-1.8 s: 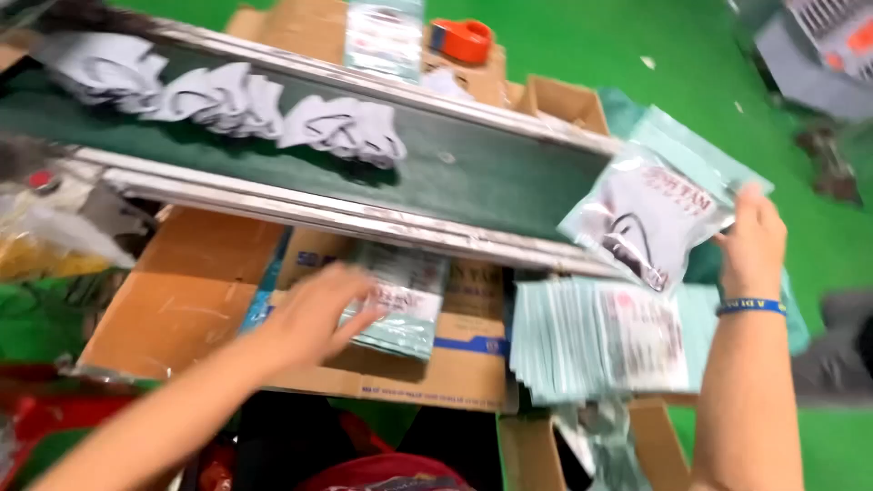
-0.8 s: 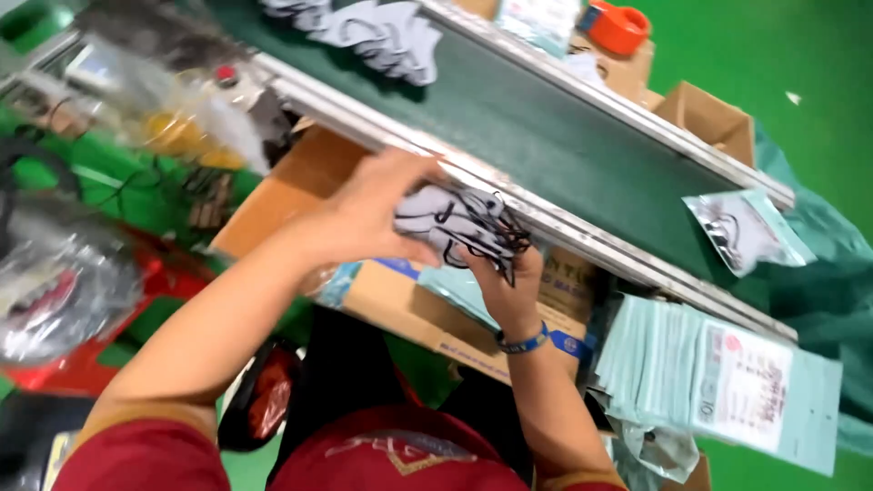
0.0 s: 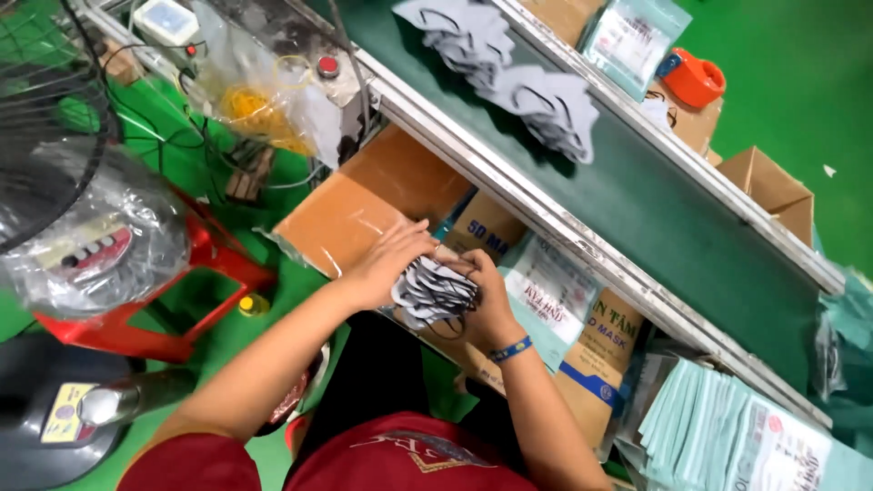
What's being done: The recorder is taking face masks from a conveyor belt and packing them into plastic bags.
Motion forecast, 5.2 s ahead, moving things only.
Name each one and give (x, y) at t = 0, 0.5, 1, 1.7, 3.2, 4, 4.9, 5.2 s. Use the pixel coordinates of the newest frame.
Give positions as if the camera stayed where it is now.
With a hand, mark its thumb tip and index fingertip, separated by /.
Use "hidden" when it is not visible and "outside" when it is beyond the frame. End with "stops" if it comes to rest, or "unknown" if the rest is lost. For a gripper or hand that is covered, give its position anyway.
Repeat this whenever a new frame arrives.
stack of grey face masks: (436, 291) (484, 277) (490, 376) (476, 372) (504, 349) (519, 422) (612, 378) (823, 320)
teal plastic mask bag: (548, 297) (548, 297) (526, 281) (525, 283) (484, 340) (523, 410) (617, 359) (823, 316)
stack of grey face masks: (548, 109) (548, 109) (548, 109) (548, 109) (548, 109) (548, 109) (548, 109) (584, 113)
left hand: (412, 285)/(429, 239) (461, 308)/(468, 258) (466, 368)/(495, 326) (449, 355)/(458, 336) (469, 322)/(482, 312) (522, 386)/(525, 375) (612, 335)/(608, 311) (553, 164)/(591, 107)
right hand: (440, 269)/(449, 248) (478, 313)/(479, 283) (504, 327)/(507, 324) (501, 290)/(507, 271) (459, 392)/(467, 354) (550, 387)/(552, 366) (704, 343)/(704, 359) outside

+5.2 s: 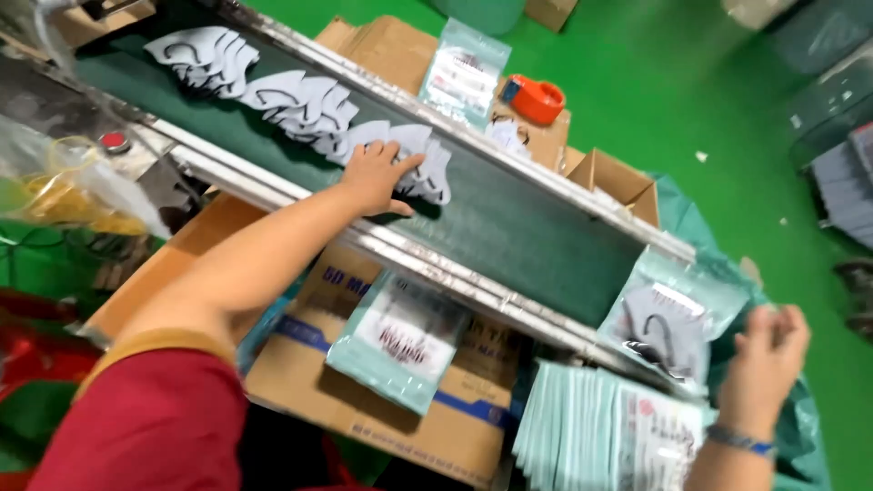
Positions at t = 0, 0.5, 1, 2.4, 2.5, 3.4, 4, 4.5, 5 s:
stack of grey face masks: (405, 160) (451, 240) (276, 337) (366, 454) (348, 423) (370, 404) outside outside outside
teal plastic mask bag: (398, 338) (398, 338) (398, 338) (403, 354) (391, 365) (420, 414) outside outside outside
left hand: (408, 209)/(426, 150) (446, 266)/(437, 238) (277, 362)/(277, 299) (341, 443)/(368, 423) (340, 418)/(359, 396) (362, 416)/(366, 391) outside (372, 482)/(374, 463) (373, 489)/(376, 467)
right hand: (753, 310)/(771, 302) (419, 289)/(446, 255) (309, 363)/(311, 313) (407, 363)/(395, 354) (411, 373)/(396, 362) (357, 443)/(371, 386) outside/(395, 454) (417, 460)/(414, 449) (427, 466)/(425, 457)

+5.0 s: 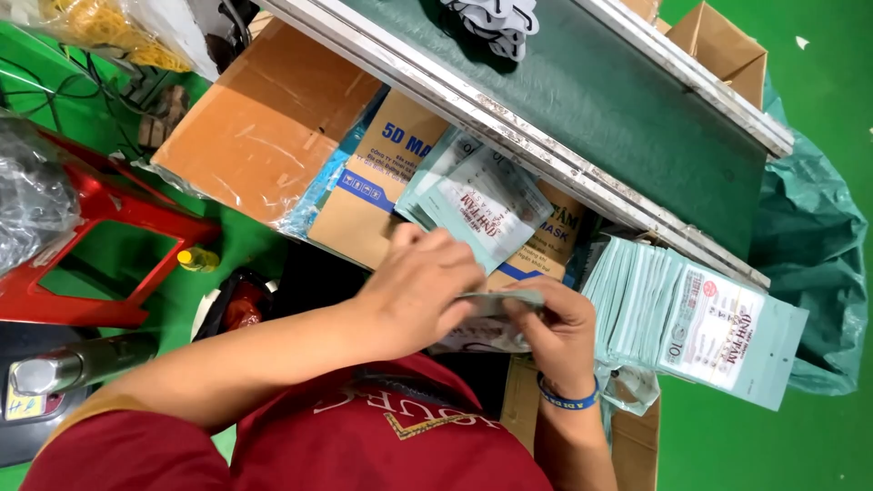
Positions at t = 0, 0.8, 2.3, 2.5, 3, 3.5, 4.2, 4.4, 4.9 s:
stack of grey face masks: (484, 331) (486, 330) (743, 174) (743, 174) (743, 174) (743, 174) (743, 174) (743, 174) hidden
teal plastic mask bag: (487, 319) (497, 314) (750, 168) (750, 168) (750, 168) (750, 168) (750, 168) (750, 168) hidden
stack of grey face masks: (494, 23) (494, 23) (555, 18) (570, 86) (370, 168) (357, 187) (354, 184) (390, 171) (421, 262)
teal plastic mask bag: (480, 205) (480, 205) (480, 205) (480, 205) (480, 205) (480, 205) (480, 205) (480, 205) (508, 206)
left hand: (470, 310)/(476, 290) (465, 304)/(461, 262) (535, 33)/(533, 34) (546, 120)/(538, 93) (363, 208)/(365, 130) (359, 221)/(359, 159) (358, 214)/(352, 161) (352, 248)/(356, 155) (392, 271)/(409, 238)
right hand: (511, 301)/(509, 294) (551, 296)/(551, 289) (548, 142)/(601, 84) (508, 149)/(541, 109) (385, 202)/(384, 158) (384, 226)/(381, 185) (380, 219)/(370, 193) (377, 226)/(376, 206) (486, 264)/(487, 255)

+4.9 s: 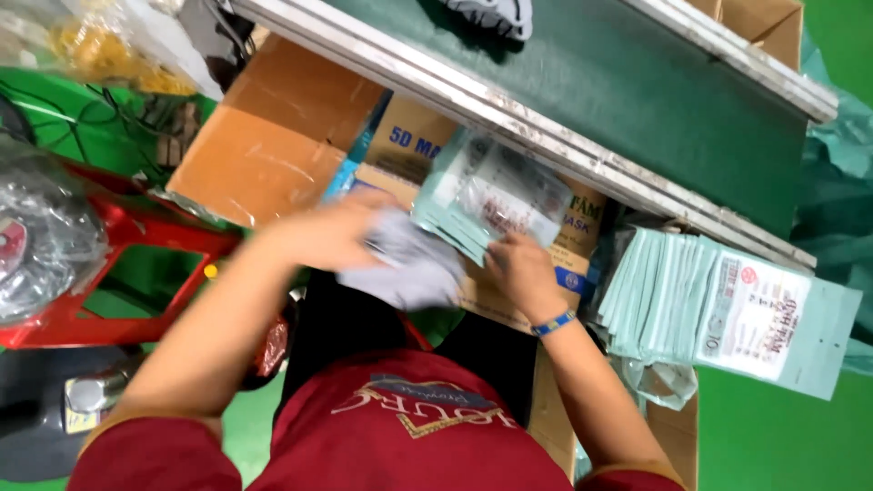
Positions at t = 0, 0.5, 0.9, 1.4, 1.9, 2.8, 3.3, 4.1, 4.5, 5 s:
stack of grey face masks: (405, 266) (457, 303) (460, 241) (478, 250) (459, 315) (467, 344) (521, 318) (778, 186) stops
teal plastic mask bag: (499, 200) (496, 203) (491, 210) (508, 260) (452, 321) (472, 328) (524, 301) (789, 189) stops
stack of grey face masks: (494, 14) (494, 14) (494, 14) (494, 14) (494, 14) (494, 14) (494, 14) outside (422, 146) (351, 184)
left hand: (386, 274)/(404, 239) (452, 301)/(457, 276) (430, 236)/(451, 215) (439, 259)/(457, 247) (441, 343)/(461, 339) (451, 315)/(447, 306) (480, 277)/(460, 257) (533, 29)/(531, 26) (405, 184)/(394, 58) (353, 218)/(356, 164)
right hand: (486, 260)/(486, 251) (496, 217)/(490, 198) (516, 224)/(499, 211) (441, 293)/(455, 249) (440, 376)/(437, 317) (495, 309)/(495, 298) (584, 269)/(576, 265) (581, 145)/(635, 75) (441, 178)/(448, 160) (380, 224)/(377, 160)

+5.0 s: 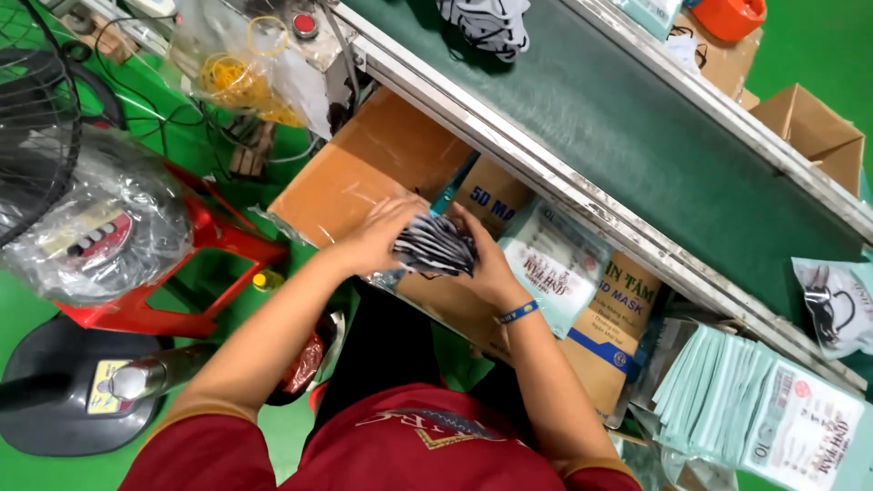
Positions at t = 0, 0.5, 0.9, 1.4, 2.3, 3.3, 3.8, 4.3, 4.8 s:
stack of grey face masks: (436, 244) (465, 254) (432, 312) (490, 386) (528, 316) (534, 424) (528, 419) (531, 407) (546, 416)
teal plastic mask bag: (552, 266) (552, 266) (542, 267) (537, 266) (557, 314) (535, 404) (530, 398) (533, 388) (549, 396)
left hand: (413, 265)/(428, 217) (410, 305)/(421, 222) (413, 306)/(419, 277) (460, 370)/(472, 355) (493, 320)/(505, 302) (523, 388)/(524, 374) (514, 378)/(515, 366) (527, 380)/(523, 371) (519, 372)/(512, 360)
right hand: (441, 277)/(451, 218) (455, 288)/(441, 273) (519, 322)/(519, 310) (520, 302)/(525, 288) (488, 345)/(503, 306) (551, 384)/(547, 380) (554, 378)/(557, 367) (546, 375)/(545, 371) (595, 379)/(594, 372)

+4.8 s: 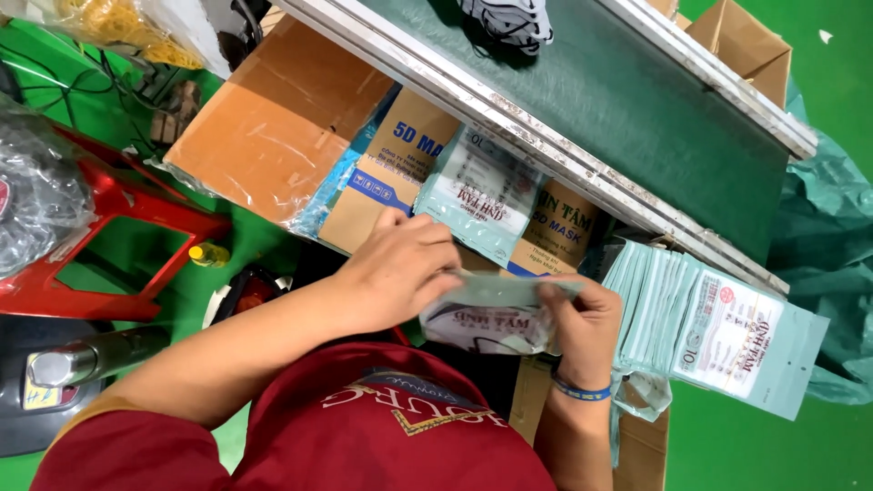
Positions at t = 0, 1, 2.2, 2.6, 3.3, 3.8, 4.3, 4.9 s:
stack of grey face masks: (488, 327) (487, 321) (752, 202) stops
teal plastic mask bag: (494, 311) (491, 306) (776, 184) (754, 204) stops
stack of grey face masks: (507, 20) (507, 20) outside outside (367, 172) (364, 173) (369, 187) (448, 319)
left hand: (456, 287)/(449, 276) (478, 290)/(479, 277) (501, 71)/(505, 29) (534, 14)/(533, 15) (363, 208)/(372, 141) (363, 207)/(365, 145) (349, 238)/(352, 171) (442, 310)/(465, 270)
right hand: (539, 290)/(538, 284) (511, 292)/(512, 284) outside/(852, 198) (643, 153)/(658, 121) (380, 212)/(391, 153) (371, 211)/(377, 157) (383, 242)/(371, 220) (479, 253)/(486, 253)

